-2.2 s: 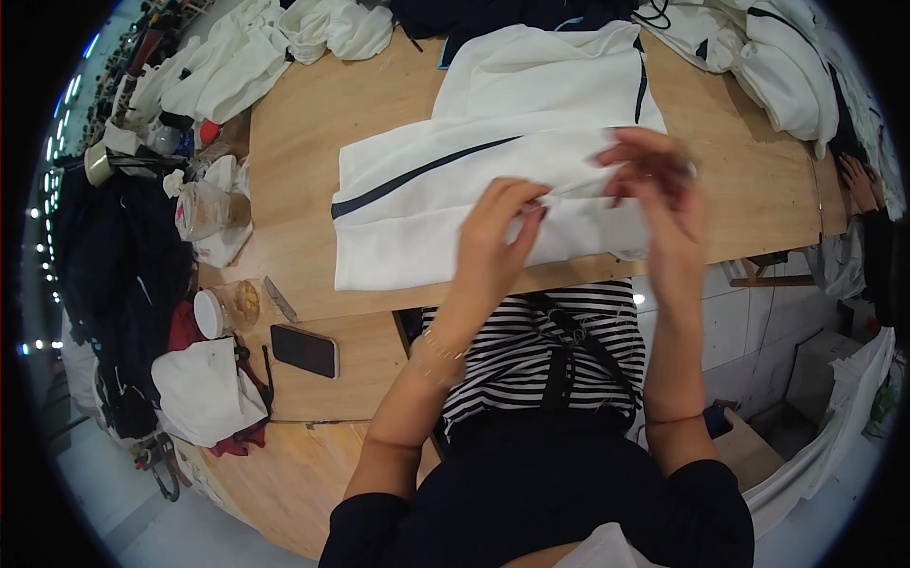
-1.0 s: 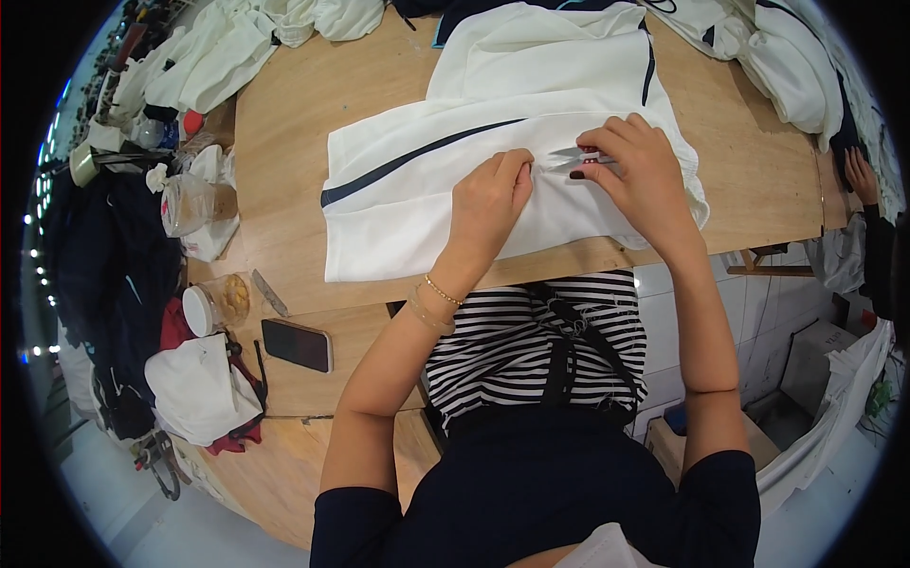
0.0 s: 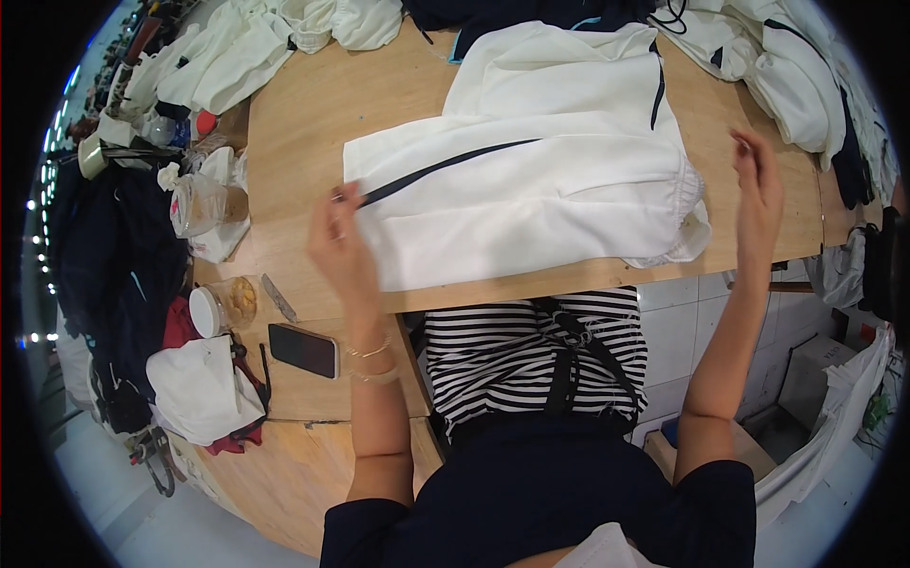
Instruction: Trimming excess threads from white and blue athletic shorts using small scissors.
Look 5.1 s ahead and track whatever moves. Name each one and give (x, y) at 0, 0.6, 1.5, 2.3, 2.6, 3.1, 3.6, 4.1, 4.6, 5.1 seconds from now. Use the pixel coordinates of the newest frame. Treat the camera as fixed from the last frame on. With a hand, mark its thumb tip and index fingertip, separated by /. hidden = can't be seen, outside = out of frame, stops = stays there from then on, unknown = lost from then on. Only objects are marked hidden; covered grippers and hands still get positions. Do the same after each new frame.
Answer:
white shorts with navy stripes: (523, 162) (521, 163) (556, 138) (568, 137) (566, 139) (559, 135) (556, 142) (565, 139) stops
small red-handled thread snips: (744, 151) (757, 203) (638, 167) (562, 202) (769, 110) (720, 217) (698, 229) (587, 224) (566, 221) (595, 206)
left hand: (349, 199)/(357, 187) (309, 226)/(313, 220) (505, 237)/(506, 203) (413, 209)/(445, 170) (447, 214)/(439, 209) (448, 200)/(438, 164) (428, 190)/(437, 168) (476, 211)/(474, 181) (480, 212)/(481, 183) (482, 214)/(485, 189)
right hand: (732, 145)/(726, 142) (742, 200)/(739, 203) (566, 165)/(572, 160) (518, 198)/(508, 160) (710, 90)/(704, 93) (693, 216)/(690, 211) (681, 239)/(678, 220) (583, 233)/(585, 230) (561, 229)/(575, 224) (589, 220)/(596, 187)

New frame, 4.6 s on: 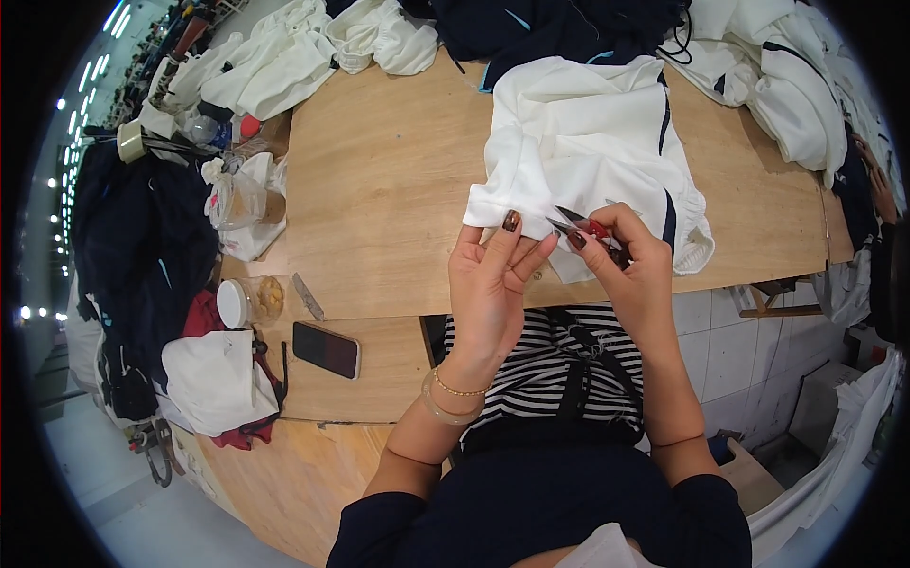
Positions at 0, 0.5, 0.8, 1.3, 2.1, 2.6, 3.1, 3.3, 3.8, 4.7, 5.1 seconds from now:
white shorts with navy stripes: (586, 162) (586, 160) (587, 159) (589, 160) (587, 158) (592, 176) (577, 183) (570, 178) (632, 190) (567, 197) (559, 195)
small red-handled thread snips: (583, 230) (607, 216) (597, 222) (606, 224) (621, 236) (669, 186) (643, 182) (666, 161) (772, 183) (749, 237) (716, 212)
left hand: (509, 217)/(510, 195) (511, 219)/(514, 200) (515, 220)/(518, 200) (518, 223)/(522, 203) (526, 229)/(514, 209) (514, 197)/(533, 199) (420, 173)/(447, 170) (411, 185)/(443, 179) (538, 243)/(542, 222) (388, 238)/(373, 219) (343, 249)/(345, 239)
right hand: (578, 236)/(590, 233) (602, 227)/(608, 199) (595, 236)/(608, 208) (598, 237)/(612, 209) (586, 228)/(586, 214) (625, 189)/(613, 186) (609, 216)/(594, 199) (636, 183)/(630, 172) (752, 175)/(746, 170) (731, 237)/(725, 232) (700, 216)/(696, 206)

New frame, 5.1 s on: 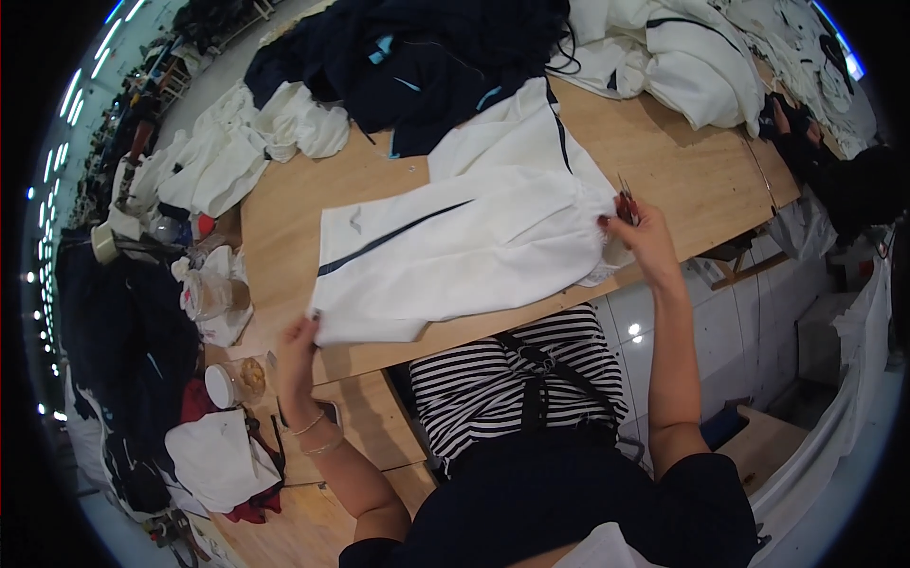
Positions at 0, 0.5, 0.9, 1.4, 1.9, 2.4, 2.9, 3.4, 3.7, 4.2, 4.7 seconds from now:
white shorts with navy stripes: (481, 234) (299, 141) (424, 186) (469, 234) (470, 236) (460, 243) (466, 241) (459, 239) stops
small red-handled thread snips: (627, 206) (681, 103) outside (644, 212) (632, 194) (618, 173) (644, 177) (613, 197) (575, 174) (550, 226) (518, 245)

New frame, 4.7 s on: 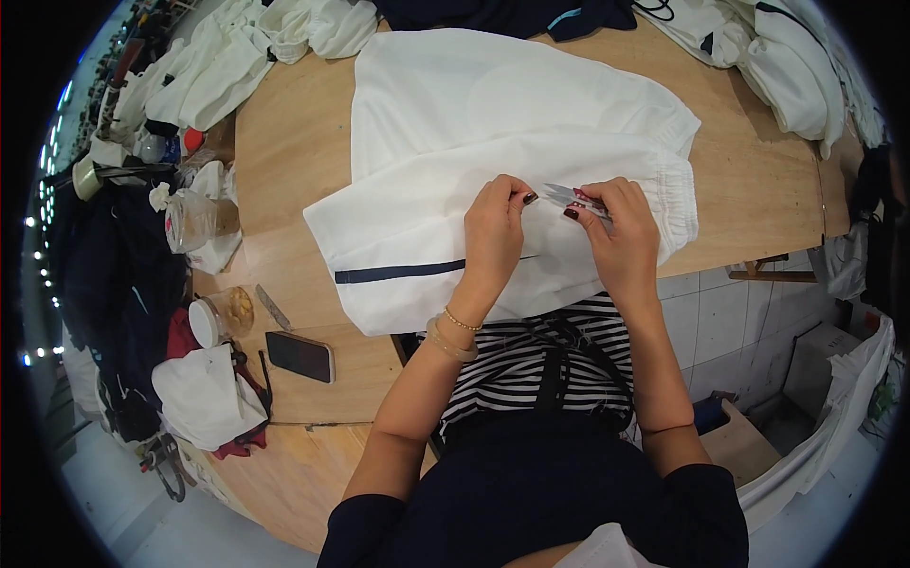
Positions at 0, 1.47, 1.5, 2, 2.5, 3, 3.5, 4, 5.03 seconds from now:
white shorts with navy stripes: (495, 173) (492, 176) (492, 176) (485, 188) (486, 180) (494, 172) (527, 168) (522, 172) (516, 162)
small red-handled thread snips: (576, 200) (572, 202) (578, 193) (641, 142) (645, 154) (582, 104) (727, 133) hidden hidden
left hand: (521, 193)/(522, 193) (508, 188)/(515, 187) (482, 184)/(493, 186) (328, 272)/(329, 257) (346, 260)/(348, 253) (444, 270)/(446, 239) (449, 252)/(452, 246) (465, 253)/(462, 234) (451, 259)/(471, 235)
right hand: (573, 208)/(586, 199) (575, 207)/(583, 201) (583, 201)/(589, 195) (649, 155)/(640, 141) (611, 154)/(601, 157) (543, 118)/(539, 120) (695, 127)/(696, 134) (702, 317)/(714, 324) (601, 245)/(602, 240)

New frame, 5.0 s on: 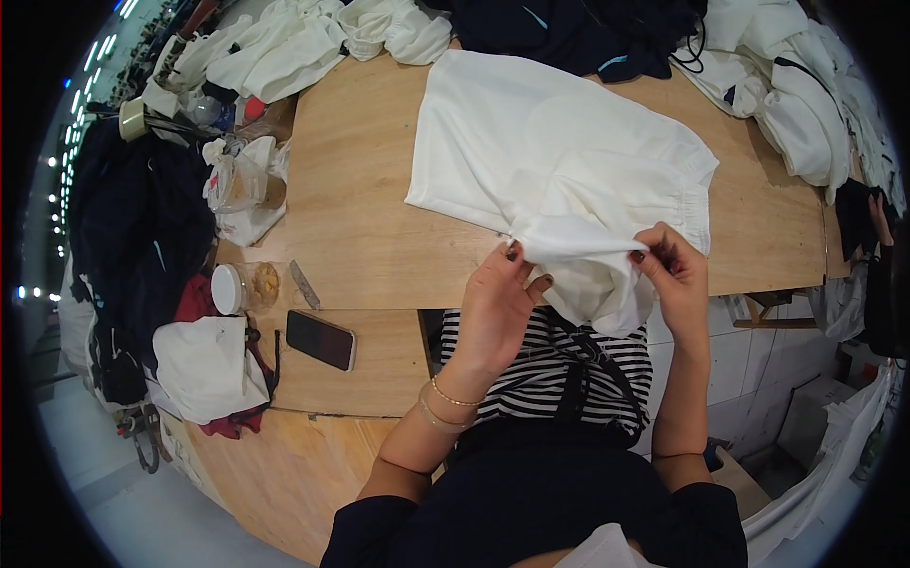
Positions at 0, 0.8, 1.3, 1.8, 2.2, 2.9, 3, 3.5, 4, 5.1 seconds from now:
small red-handled thread snips: hidden (671, 242) (648, 277) (628, 251) (610, 253) (619, 278) (619, 271) (644, 242) (616, 250) (633, 245)
left hand: (506, 248)/(523, 232) (536, 257)/(534, 273) (529, 223)/(547, 222) (536, 235)/(563, 233) (545, 239)/(574, 239) (555, 249)/(585, 252) (552, 246)/(581, 252) (550, 240)/(578, 247) stops
right hand: (631, 256)/(632, 251) (637, 242)/(640, 243) (618, 283)/(622, 272) (618, 266)/(640, 239) (599, 272)/(624, 252) (601, 264)/(599, 235) (608, 254)/(609, 237) (621, 257)/(647, 233) (606, 266)/(632, 241) (616, 256)/(640, 237)

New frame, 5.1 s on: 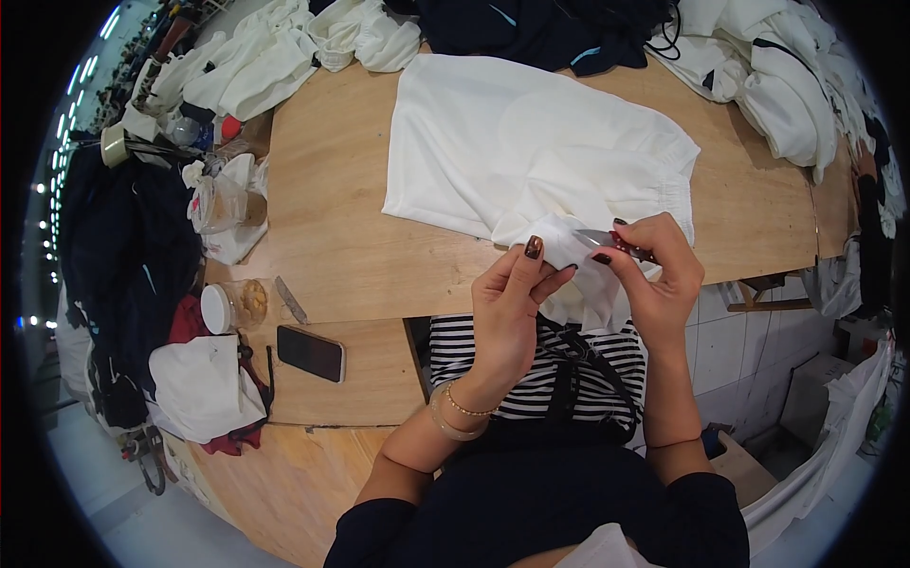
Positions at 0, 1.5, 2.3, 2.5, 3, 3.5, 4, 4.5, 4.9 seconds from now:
white shorts with navy stripes: (542, 170) (547, 176) (553, 170) (555, 167) (554, 168) (698, 89) (790, 51) stops
small red-handled thread snips: (611, 243) (615, 247) (655, 244) (711, 228) (684, 149) (753, 111) (788, 92) (661, 206) (691, 190)
white shorts with navy stripes: (365, 35) (365, 35) (365, 35) (365, 35) (365, 35) (365, 35) (365, 35) (366, 23) (217, 3)
left hand: (524, 243)/(557, 242) (532, 227)/(552, 230) (601, 339)/(618, 257) (622, 402)/(665, 328) (567, 392)/(598, 338) (553, 356)/(576, 320) (451, 165)/(444, 138) (326, 26)/(329, 30) unknown
right hand: (595, 256)/(618, 235) (604, 259)/(617, 236) (629, 245)/(630, 228) (676, 222)/(676, 221) (679, 151)/(674, 148) unknown

